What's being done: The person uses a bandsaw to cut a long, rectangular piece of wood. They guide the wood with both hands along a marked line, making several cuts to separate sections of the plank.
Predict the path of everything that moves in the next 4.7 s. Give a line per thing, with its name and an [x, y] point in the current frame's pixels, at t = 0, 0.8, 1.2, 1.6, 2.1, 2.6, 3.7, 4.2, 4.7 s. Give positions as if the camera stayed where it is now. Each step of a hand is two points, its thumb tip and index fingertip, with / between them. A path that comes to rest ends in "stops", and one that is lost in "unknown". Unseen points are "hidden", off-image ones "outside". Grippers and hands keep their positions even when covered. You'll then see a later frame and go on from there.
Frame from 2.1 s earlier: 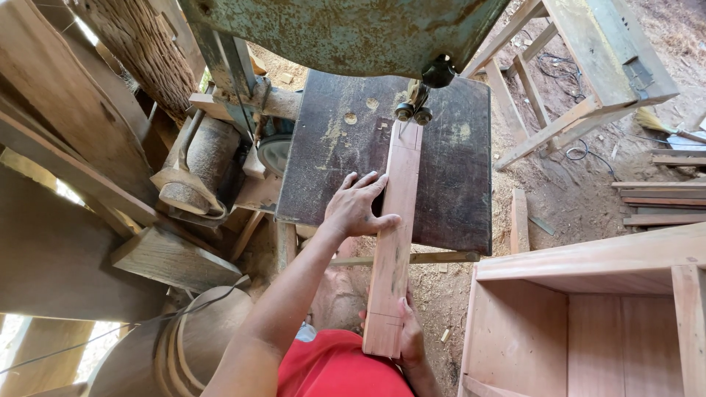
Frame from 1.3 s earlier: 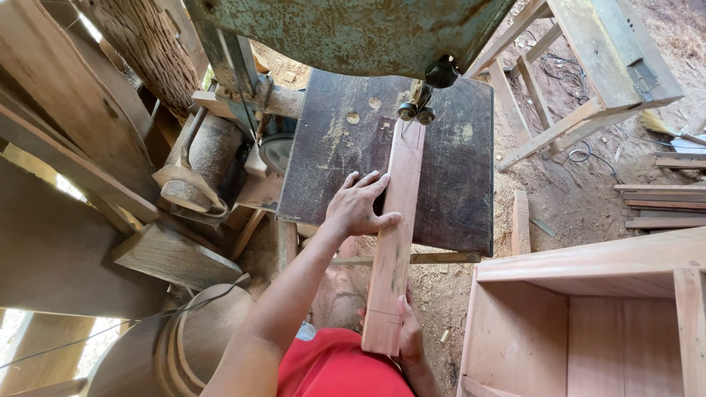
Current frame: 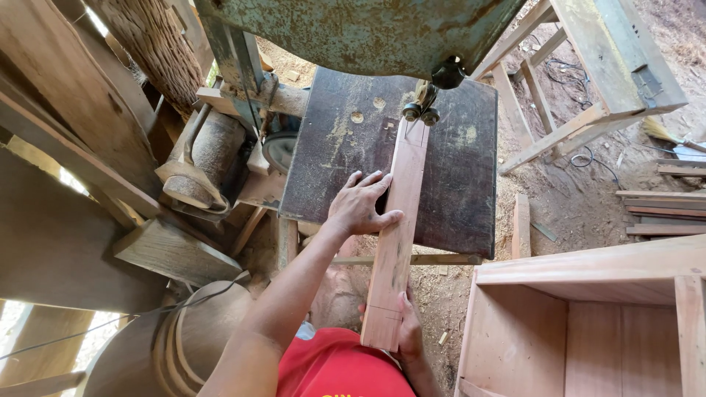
long marked wooden plank: [397, 230] [397, 229] [398, 228] [398, 227] [398, 225] [402, 255] [447, 266] [413, 276] [393, 273]
left hand: [401, 217]/[386, 173] [401, 215]/[386, 173] [402, 217]/[387, 173] [401, 217]/[388, 173] [399, 212]/[387, 172] [393, 193]/[385, 168] [416, 265]/[442, 243] [394, 251]/[435, 245] [398, 195]/[375, 154]
right hand: [404, 294]/[395, 271] [404, 291]/[396, 267] [407, 290]/[397, 268] [407, 290]/[399, 267] [406, 287]/[398, 265] [410, 323]/[411, 293] [532, 365]/[503, 326] [441, 364]/[442, 334] [408, 342]/[412, 311]

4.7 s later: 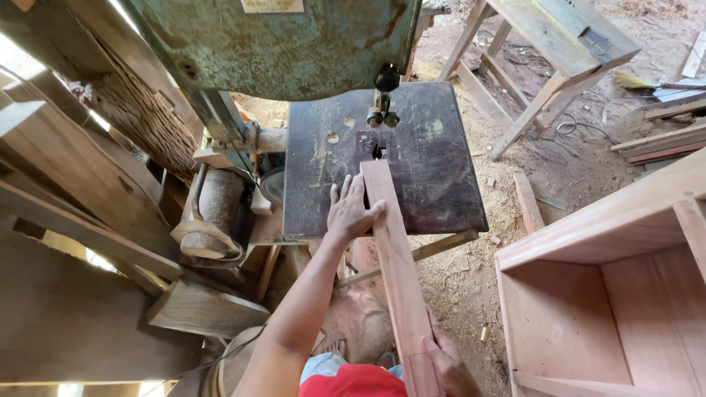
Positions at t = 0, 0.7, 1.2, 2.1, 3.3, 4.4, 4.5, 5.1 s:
long marked wooden plank: [399, 276] [386, 267] [384, 266] [383, 263] [380, 262] stops
left hand: [384, 203]/[356, 174] [386, 206]/[357, 171] [384, 204]/[356, 170] [382, 203]/[356, 169] [377, 202]/[370, 173] [382, 220]/[367, 181] stops
right hand: [429, 338]/[428, 308] [401, 334]/[406, 301] [399, 333]/[404, 299] [399, 331]/[405, 297] [390, 333]/[400, 293] stops

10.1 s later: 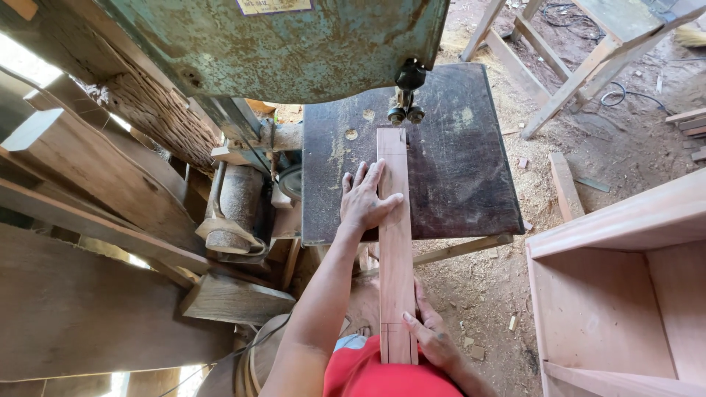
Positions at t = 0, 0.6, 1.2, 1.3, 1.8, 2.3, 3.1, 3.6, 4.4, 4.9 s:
left hand: [400, 198]/[380, 159] [400, 197]/[380, 157] [400, 195]/[380, 156] [400, 196]/[380, 156] [400, 194]/[380, 155] [399, 194]/[380, 155] [401, 192]/[380, 152] [400, 191]/[379, 152] [398, 188]/[379, 150] [399, 184]/[379, 147]
right hand: [407, 314]/[418, 275] [407, 313]/[416, 275] [407, 312]/[416, 274] [408, 312]/[416, 274] [408, 311]/[416, 272] [407, 310]/[416, 271] [407, 307]/[415, 270] [407, 306]/[414, 269] [406, 302]/[414, 265] [416, 311]/[431, 281]

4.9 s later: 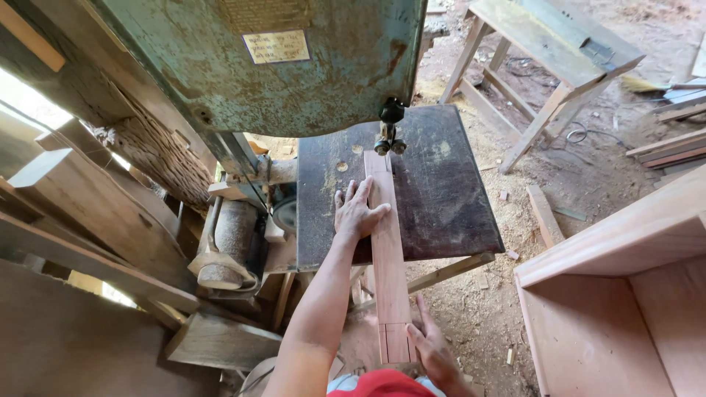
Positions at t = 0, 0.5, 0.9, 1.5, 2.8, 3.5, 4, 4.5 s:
long marked wooden plank: [387, 255] [392, 269] [414, 301] [411, 285] [407, 278] stops
left hand: [388, 208]/[369, 176] [391, 225]/[371, 190] [408, 253]/[393, 217] [404, 233]/[388, 204] [400, 229]/[386, 200] stops
right hand: [409, 326]/[421, 298] [410, 359]/[415, 326] outside/[445, 367] [429, 379]/[438, 342] [423, 374]/[435, 336] [424, 374]/[437, 338] [424, 374]/[437, 336] [420, 381]/[427, 338]

